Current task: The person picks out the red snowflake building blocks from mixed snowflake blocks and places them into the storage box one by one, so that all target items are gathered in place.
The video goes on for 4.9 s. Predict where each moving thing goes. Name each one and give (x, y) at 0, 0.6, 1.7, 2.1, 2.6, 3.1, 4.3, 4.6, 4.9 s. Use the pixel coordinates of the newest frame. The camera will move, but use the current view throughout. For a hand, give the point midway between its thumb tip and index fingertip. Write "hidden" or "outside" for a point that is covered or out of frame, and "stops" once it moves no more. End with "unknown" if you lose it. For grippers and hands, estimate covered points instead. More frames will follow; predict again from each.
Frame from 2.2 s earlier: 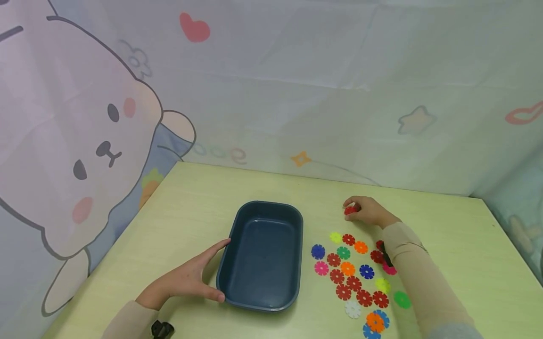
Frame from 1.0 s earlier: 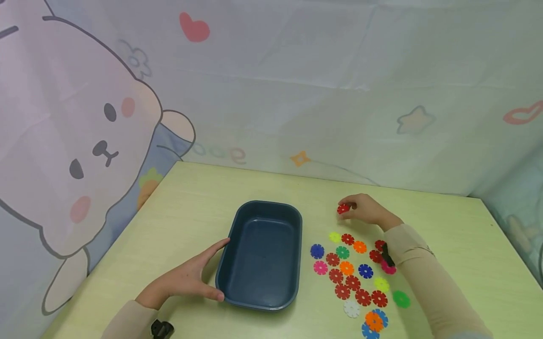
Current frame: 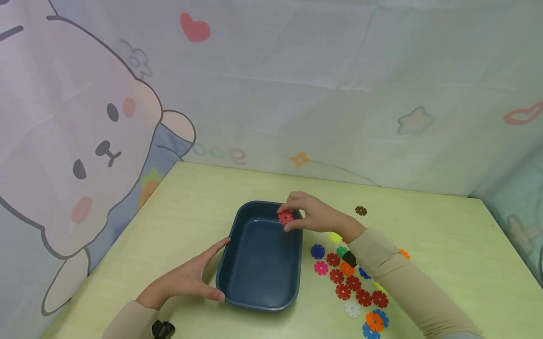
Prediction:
red snowflake block: hidden (256, 251) (246, 278) (247, 280) stops

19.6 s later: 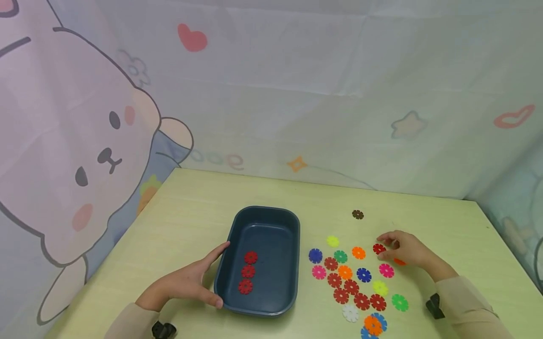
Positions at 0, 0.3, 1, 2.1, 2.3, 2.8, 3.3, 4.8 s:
red snowflake block: (379, 249) (379, 248) (379, 248) (375, 247) (371, 242) (344, 230) (307, 226) (256, 241)
right hand: (368, 245) (369, 246) (369, 246) (364, 243) (361, 239) (339, 227) (303, 223) (256, 234)

